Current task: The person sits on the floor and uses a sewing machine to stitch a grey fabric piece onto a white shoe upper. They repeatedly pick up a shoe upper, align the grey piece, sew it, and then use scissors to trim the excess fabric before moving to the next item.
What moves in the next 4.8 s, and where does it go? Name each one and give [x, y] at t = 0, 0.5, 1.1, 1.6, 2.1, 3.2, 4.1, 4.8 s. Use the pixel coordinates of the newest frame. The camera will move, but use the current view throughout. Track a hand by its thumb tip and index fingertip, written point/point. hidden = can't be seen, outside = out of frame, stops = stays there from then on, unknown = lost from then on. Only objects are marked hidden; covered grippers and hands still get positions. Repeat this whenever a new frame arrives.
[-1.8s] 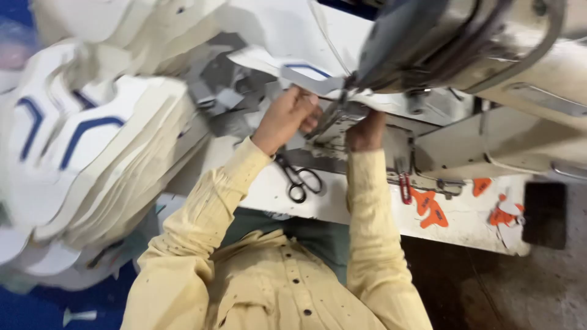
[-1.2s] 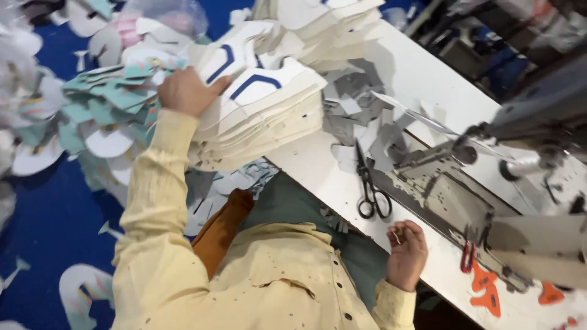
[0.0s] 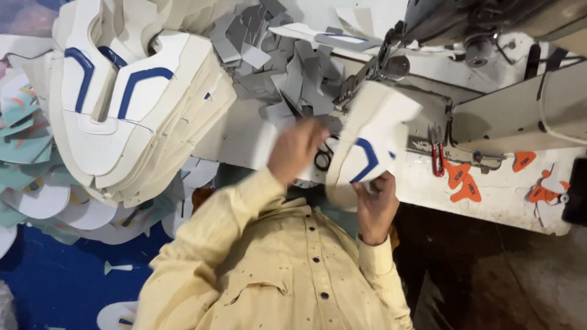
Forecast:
white shoe upper with blue stripes: [369, 142] [360, 138] [352, 137] [341, 145] [340, 144] [346, 147] [350, 131] [343, 92]
grey fabric piece: hidden [311, 72] [305, 154] [317, 150] [315, 150] [322, 162] [327, 135] [326, 90]
left hand: [327, 133]/[317, 132] [304, 87]/[297, 72] [302, 168]/[296, 174] [315, 163]/[311, 166] [315, 163]/[309, 166] [315, 172]/[301, 153] [356, 113]/[351, 115] [360, 61]/[359, 63]
right hand: [356, 181]/[373, 172] [358, 170]/[363, 162] [360, 164]/[363, 146] [348, 164]/[350, 136] [337, 177]/[349, 137] [341, 189]/[357, 157] [324, 167]/[355, 144] [328, 118]/[358, 92]

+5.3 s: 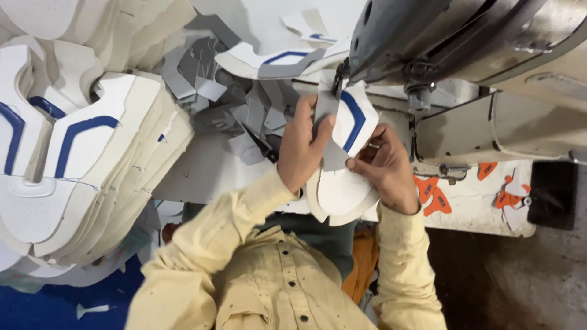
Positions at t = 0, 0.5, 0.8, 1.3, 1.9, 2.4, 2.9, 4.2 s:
white shoe upper with blue stripes: [284, 60] [284, 60] [284, 60] [280, 47] [295, 17] outside hidden hidden
white shoe upper with blue stripes: [347, 142] [349, 137] [358, 130] [344, 147] [344, 147] [344, 147] [348, 157] [347, 146]
grey fabric piece: [329, 128] [330, 124] [339, 118] [328, 122] [328, 122] [328, 122] [327, 132] [329, 129]
black scissors: [261, 147] [261, 147] [261, 147] [282, 178] [273, 202] [273, 163] [239, 204] [239, 204]
left hand: [334, 119]/[323, 103] [327, 122]/[322, 103] [338, 110]/[329, 90] [280, 73]/[262, 37] [265, 50]/[258, 48] outside/[223, 1] [310, 137]/[296, 107] [325, 135]/[316, 108]
right hand: [347, 163]/[364, 139] [350, 154]/[366, 127] [365, 143]/[378, 116] [298, 196]/[298, 178] [325, 203]/[274, 209] [329, 153]/[303, 166] [305, 256]/[302, 245] [352, 155]/[355, 152]

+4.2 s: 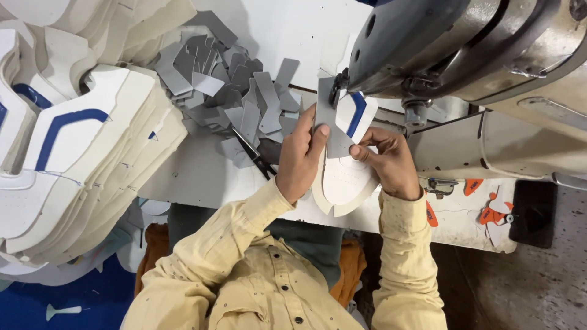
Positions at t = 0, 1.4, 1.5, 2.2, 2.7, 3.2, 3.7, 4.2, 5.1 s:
white shoe upper with blue stripes: [347, 139] [314, 123] [314, 120] [337, 123] [342, 122] [331, 108] [330, 105] [327, 93] [297, 70]
grey fabric piece: [330, 124] [325, 88] [327, 86] [329, 73] [330, 67] [297, 81] [296, 81] [296, 76] [287, 90]
left hand: [327, 128]/[318, 104] [327, 97]/[332, 74] [329, 94]/[334, 72] [331, 86]/[332, 66] [326, 87]/[324, 65] [313, 104]/[297, 83] [311, 104]/[289, 76] [309, 72]/[311, 69] [306, 95]/[310, 95]
right hand: [350, 151]/[352, 148] [330, 120]/[326, 127] [331, 116]/[328, 123] [338, 188]/[363, 163] [358, 173]/[381, 150] [357, 145]/[371, 117] [360, 138]/[368, 113] [361, 135]/[371, 108] [362, 115]/[365, 99]

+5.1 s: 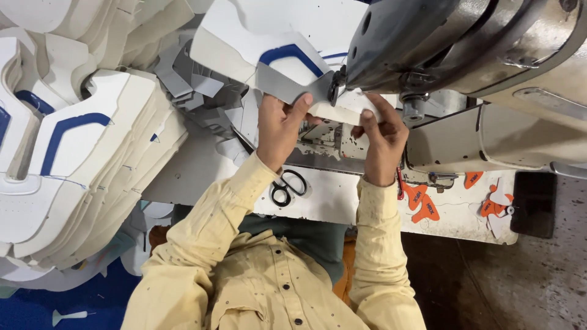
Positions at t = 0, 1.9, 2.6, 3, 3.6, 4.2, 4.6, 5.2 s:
white shoe upper with blue stripes: [35, 144] [35, 144] [54, 139] [177, 152] [316, 169] [311, 166] [309, 176] [303, 174]
grey fabric piece: [289, 89] [309, 73] hidden hidden hidden hidden hidden hidden
grey fabric piece: hidden hidden hidden hidden hidden [183, 74] [259, 183] [263, 184]
left hand: [308, 94]/[311, 94] [329, 71]/[324, 89] [30, 154]/outside [165, 190]/[136, 154] [206, 99]/[199, 77] [171, 79]/[171, 75] [255, 193]/[255, 168] [270, 200]/[269, 192]
right hand: [364, 113]/[366, 96] outside [354, 184]/[351, 181] [294, 206]/[274, 189] [307, 195]/[313, 187] [308, 192]/[313, 179] [313, 194]/[314, 169] [308, 189]/[308, 166]

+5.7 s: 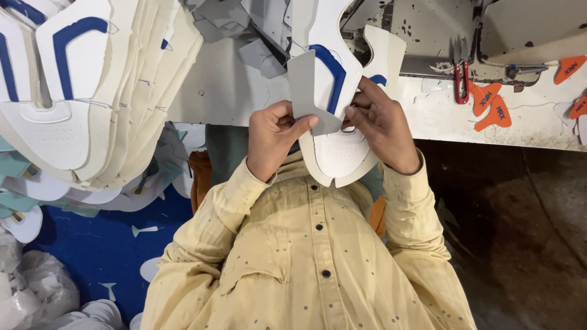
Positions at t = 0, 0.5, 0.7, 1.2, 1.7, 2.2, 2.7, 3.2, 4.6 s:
white shoe upper with blue stripes: [338, 90] [337, 90] [339, 87] [352, 83] [345, 97] [365, 97] [329, 50] [344, 45] [396, 24]
grey fabric piece: [307, 96] [306, 100] [309, 99] [322, 108] [317, 120] [331, 117] [303, 40] [327, 30] [367, 3]
left hand: [314, 119]/[311, 115] [312, 121]/[309, 117] [305, 120]/[301, 114] [309, 120]/[303, 118] [318, 97]/[325, 88] [351, 88]/[340, 85] outside/[359, 2] outside outside
right hand: [347, 109]/[344, 80] [337, 128]/[344, 76] [339, 126]/[346, 83] [349, 135]/[361, 95] [348, 142]/[358, 111] [341, 147]/[357, 119] [308, 85]/[333, 52] [338, 70]/[361, 33] [400, 39]/[411, 1]

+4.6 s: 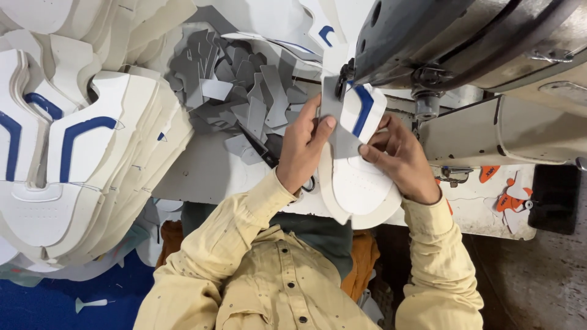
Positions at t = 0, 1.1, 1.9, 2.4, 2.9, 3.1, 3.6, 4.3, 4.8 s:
white shoe upper with blue stripes: [298, 44] [217, 25] [229, 48] hidden hidden hidden hidden hidden hidden
white shoe upper with blue stripes: [358, 138] [363, 130] [363, 130] [359, 137] [354, 138] [350, 139] [350, 139] [324, 141] [315, 128]
grey fabric piece: [292, 52] [259, 56] [256, 61] hidden hidden hidden hidden hidden hidden
grey fabric piece: [337, 124] [336, 108] [336, 108] [327, 108] [327, 118] [329, 115] [329, 119] [327, 108] [327, 97]
black scissors: [266, 154] [274, 187] [277, 151] [272, 167] stops
left hand: [332, 118]/[328, 94] [282, 51]/[291, 55] [283, 64]/[280, 51] [336, 129]/[316, 95] [343, 138]/[321, 92] [340, 133]/[320, 90] [324, 127]/[320, 95] [327, 116]/[324, 83] [328, 104]/[338, 68]
right hand: [361, 148]/[367, 123] [295, 196]/[296, 185] [293, 147]/[292, 143] [408, 169]/[389, 147] [379, 151]/[376, 136] [357, 147]/[360, 138] [354, 145]/[355, 143] [335, 137]/[335, 143] [331, 124]/[327, 133]

